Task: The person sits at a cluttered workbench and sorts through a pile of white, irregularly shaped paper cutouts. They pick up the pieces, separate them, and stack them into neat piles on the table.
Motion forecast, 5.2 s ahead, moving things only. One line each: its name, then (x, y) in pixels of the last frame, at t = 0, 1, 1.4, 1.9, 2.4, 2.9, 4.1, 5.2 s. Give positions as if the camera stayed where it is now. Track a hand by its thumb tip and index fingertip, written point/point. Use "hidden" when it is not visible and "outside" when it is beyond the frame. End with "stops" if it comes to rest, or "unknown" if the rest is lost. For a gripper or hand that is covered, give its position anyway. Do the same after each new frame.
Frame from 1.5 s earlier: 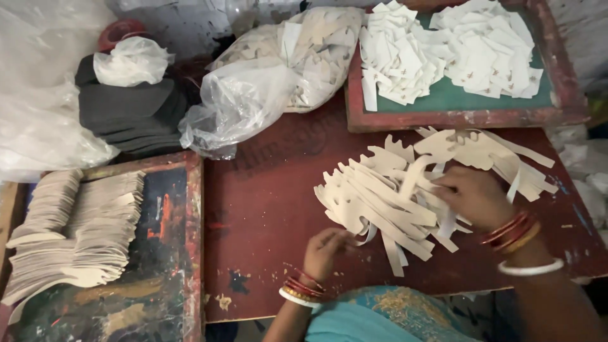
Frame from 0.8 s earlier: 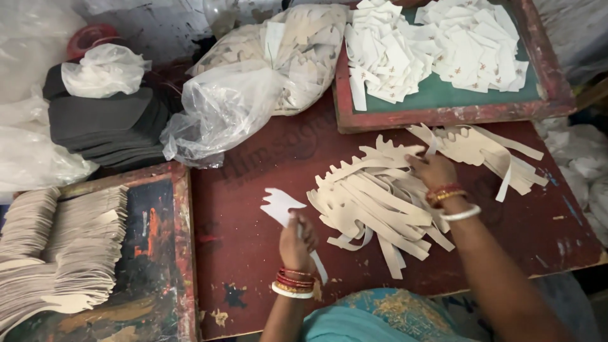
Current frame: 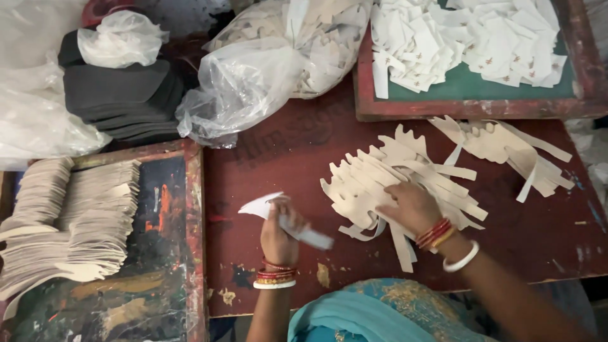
bunch of white paper cutouts: (277, 213) (304, 200) (307, 195) (314, 196) (279, 211) (313, 196) (309, 182) (300, 194)
left hand: (278, 204)/(297, 204) (306, 218)/(300, 214) (324, 211)/(326, 205) (322, 209)/(331, 201) (285, 220)/(292, 215) (318, 206)/(332, 202) (333, 212)/(326, 188) (326, 223)/(323, 198)
right hand: (379, 206)/(386, 197) (384, 193)/(391, 190) (341, 182)/(339, 178) (330, 209)/(335, 187) (375, 192)/(378, 184) (352, 189)/(348, 180) (367, 199)/(371, 200) (327, 222)/(319, 201)

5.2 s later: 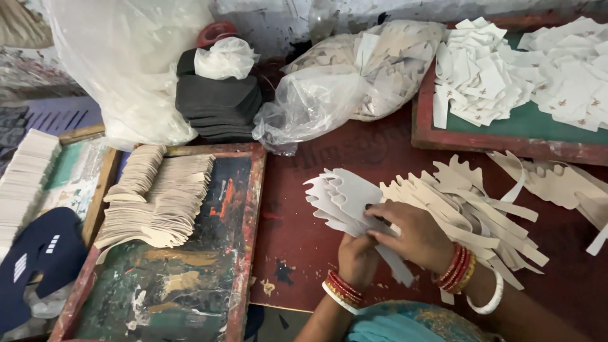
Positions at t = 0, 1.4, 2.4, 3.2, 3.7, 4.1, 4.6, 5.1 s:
bunch of white paper cutouts: (350, 204) (354, 215) (334, 214) (376, 214) (394, 234) (368, 221) (385, 240) (299, 217)
left hand: (370, 237)/(371, 213) (382, 238)/(391, 226) (358, 221)/(365, 220) (376, 247)/(372, 240) (412, 264)/(411, 251) (395, 250)/(396, 228) (404, 283)/(414, 273) (333, 224)/(339, 221)
right hand: (372, 233)/(367, 213) (371, 236)/(366, 207) (369, 245)/(366, 213) (389, 221)/(394, 171) (409, 201)/(377, 176) (393, 226)/(382, 201) (393, 227)/(380, 211) (445, 185)/(444, 173)

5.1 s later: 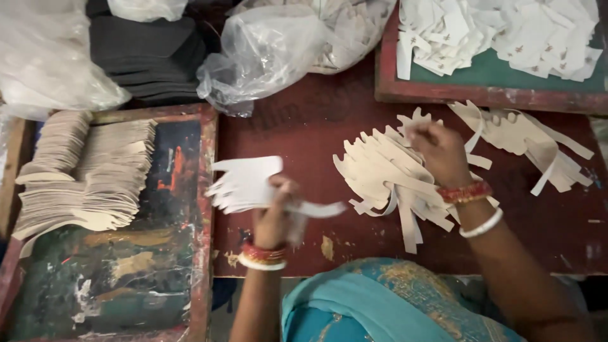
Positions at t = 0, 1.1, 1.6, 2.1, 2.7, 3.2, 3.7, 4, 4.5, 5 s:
bunch of white paper cutouts: (255, 187) (289, 198) (298, 197) (314, 199) (283, 201) (303, 197) (281, 207) (274, 209) (293, 204) (293, 202)
left hand: (294, 191)/(300, 187) (310, 195)/(317, 202) (323, 199)/(333, 206) (340, 201)/(344, 206) (311, 202)/(315, 204) (325, 200)/(335, 203) (308, 196)/(309, 193) (302, 196)/(305, 194) (324, 199)/(326, 200) (323, 202)/(322, 202)
right hand: (406, 139)/(405, 127) (398, 193)/(402, 179) (377, 203)/(376, 194) (376, 197)/(371, 190) (387, 190)/(392, 185) (345, 228)/(341, 221) (385, 167)/(395, 163) (395, 165)/(395, 156) (382, 193)/(388, 186) (405, 167)/(414, 163)

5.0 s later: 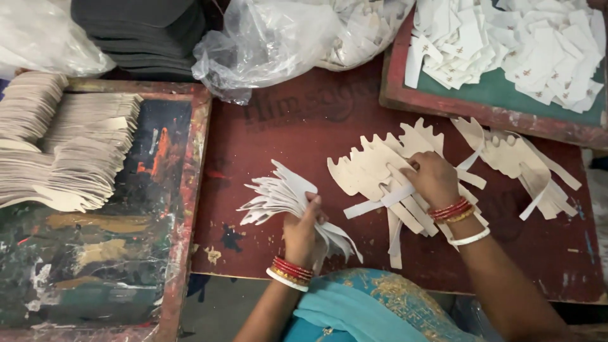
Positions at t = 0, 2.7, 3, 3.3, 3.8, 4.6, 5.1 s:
bunch of white paper cutouts: (285, 198) (293, 167) (257, 178) (231, 183) (265, 197) (273, 194) (287, 187)
small square paper label: hidden hidden (329, 153) (306, 145) (311, 155) stops
left hand: (316, 200)/(315, 199) (309, 173)/(310, 177) (281, 175)/(285, 181) (250, 187)/(262, 190) (298, 198)/(296, 196) (302, 203)/(299, 198) (311, 192)/(318, 189)

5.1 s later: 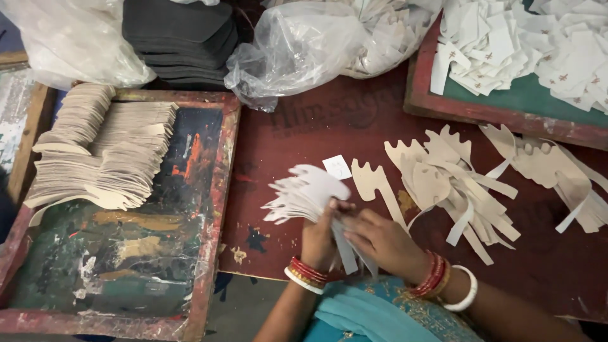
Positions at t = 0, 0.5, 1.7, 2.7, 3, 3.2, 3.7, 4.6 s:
bunch of white paper cutouts: (310, 197) (307, 199) (342, 198) (312, 205) (311, 199) (323, 200) (335, 203) (323, 205)
left hand: (334, 203)/(341, 200) (334, 202)/(336, 202) (364, 209)/(372, 207) (341, 206)/(344, 206) (337, 199)/(339, 203) (353, 204)/(356, 207) (359, 216)/(360, 207) (348, 217)/(349, 201)
right hand: (351, 235)/(347, 222) (375, 195)/(378, 189) (372, 215)/(373, 198) (382, 204)/(380, 199) (400, 205)/(406, 196) (403, 191)/(405, 182) (365, 232)/(363, 212) (368, 220)/(358, 207)

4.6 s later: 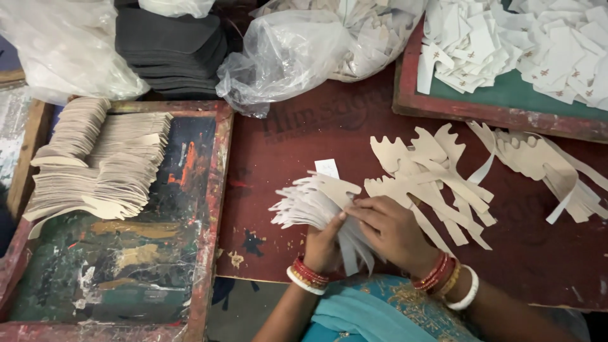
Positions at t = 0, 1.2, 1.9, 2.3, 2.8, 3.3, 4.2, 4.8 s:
bunch of white paper cutouts: (316, 204) (312, 195) (326, 199) (310, 198) (271, 201) (214, 223) (305, 195) (315, 196)
cream notched paper cutout: (334, 190) (353, 216) stops
cream notched paper cutout: hidden hidden hidden (425, 148) (352, 179) (315, 191) (359, 198) (359, 198)
left hand: (342, 215)/(342, 199) (340, 215)/(343, 203) (348, 210)/(348, 203) (339, 210)/(336, 202) (295, 212)/(295, 200) (238, 224)/(236, 214) (332, 205)/(332, 198) (338, 209)/(341, 196)
right hand: (361, 217)/(351, 205) (364, 217)/(360, 206) (363, 211)/(364, 206) (426, 163)/(429, 155) (358, 196)/(353, 183) (335, 202)/(330, 190) (412, 165)/(416, 156) (351, 226)/(345, 212)

